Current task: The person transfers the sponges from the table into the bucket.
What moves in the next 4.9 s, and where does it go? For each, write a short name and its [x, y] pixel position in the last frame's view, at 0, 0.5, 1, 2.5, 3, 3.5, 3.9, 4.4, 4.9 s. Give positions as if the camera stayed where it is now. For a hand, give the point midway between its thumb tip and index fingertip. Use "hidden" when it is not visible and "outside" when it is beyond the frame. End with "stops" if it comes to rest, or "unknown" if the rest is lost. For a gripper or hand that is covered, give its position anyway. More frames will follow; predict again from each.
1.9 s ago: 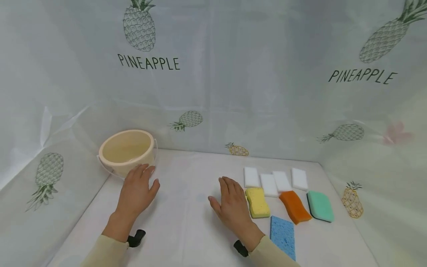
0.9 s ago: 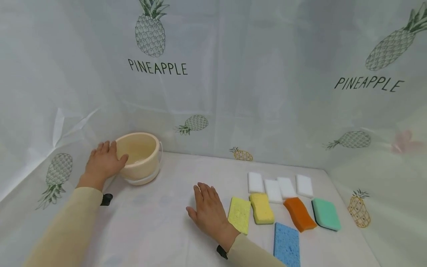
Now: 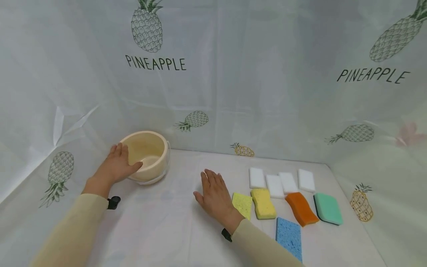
cream plastic bucket: [145, 156] [171, 164] [193, 178] [202, 201] [203, 195] [204, 194] stops
left hand: [131, 155] [157, 162] [179, 174] [181, 188] [183, 182] [186, 179] unknown
right hand: [199, 184] [204, 171] [216, 162] [223, 184] [225, 178] [226, 176] [232, 178] [273, 197] [291, 233]

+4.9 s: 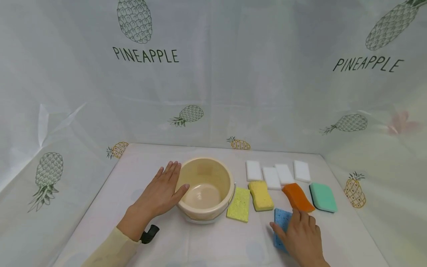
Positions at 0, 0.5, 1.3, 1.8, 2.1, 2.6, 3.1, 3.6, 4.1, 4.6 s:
blue sponge: [284, 228] [285, 228] [289, 218] [288, 218] [289, 210] [283, 190] [251, 167] [215, 168] [205, 178] [203, 181]
right hand: [288, 224] [287, 226] [299, 229] [299, 228] [301, 220] [296, 196] [263, 172] [224, 172] [213, 181] [211, 184]

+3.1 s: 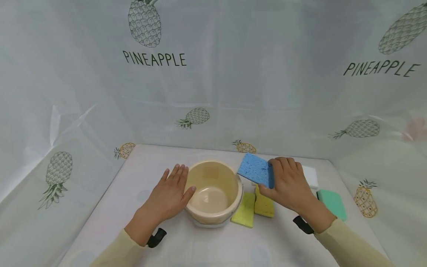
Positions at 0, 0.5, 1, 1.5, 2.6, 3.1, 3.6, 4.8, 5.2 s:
blue sponge: [258, 171] [220, 171] [211, 181] [209, 184] [207, 188] [207, 190] [209, 202] stops
right hand: [269, 176] [229, 176] [218, 184] [216, 187] [213, 191] [212, 193] [212, 193] [254, 181] [242, 216]

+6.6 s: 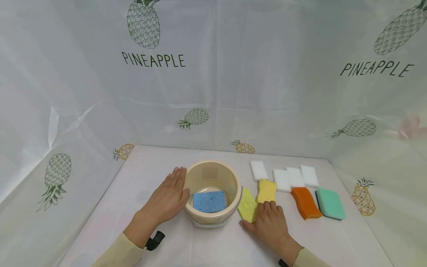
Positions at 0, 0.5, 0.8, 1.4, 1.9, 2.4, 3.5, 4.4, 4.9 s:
flat yellow-green rectangular sponge: [249, 206] [248, 206] [252, 200] [255, 184] [256, 175] [252, 162] [210, 180] [207, 187] [208, 188]
right hand: [254, 222] [255, 220] [259, 212] [266, 191] [270, 180] [266, 168] [222, 184] [217, 189] [217, 189]

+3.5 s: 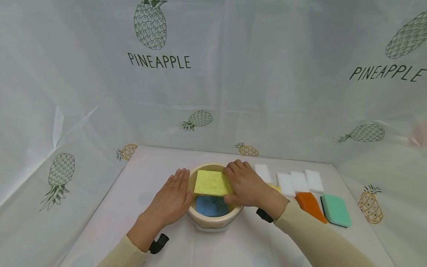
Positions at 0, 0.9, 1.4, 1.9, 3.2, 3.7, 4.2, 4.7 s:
flat yellow-green rectangular sponge: [213, 183] [211, 191] [212, 191] [213, 203] stops
right hand: [225, 187] [220, 193] [221, 193] [222, 189] [302, 184] [323, 197] [334, 210] [343, 218]

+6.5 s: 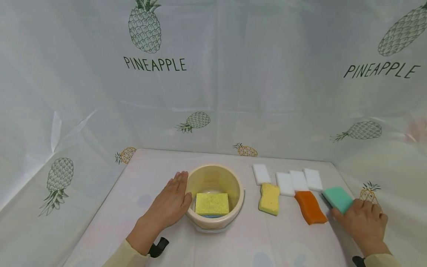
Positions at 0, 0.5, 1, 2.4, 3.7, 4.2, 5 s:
mint green scouring sponge: [338, 201] [332, 192] [316, 185] [226, 169] [210, 187] [210, 187] [210, 196]
right hand: [352, 214] [343, 206] [328, 195] [234, 172] [215, 189] [213, 190] [219, 178]

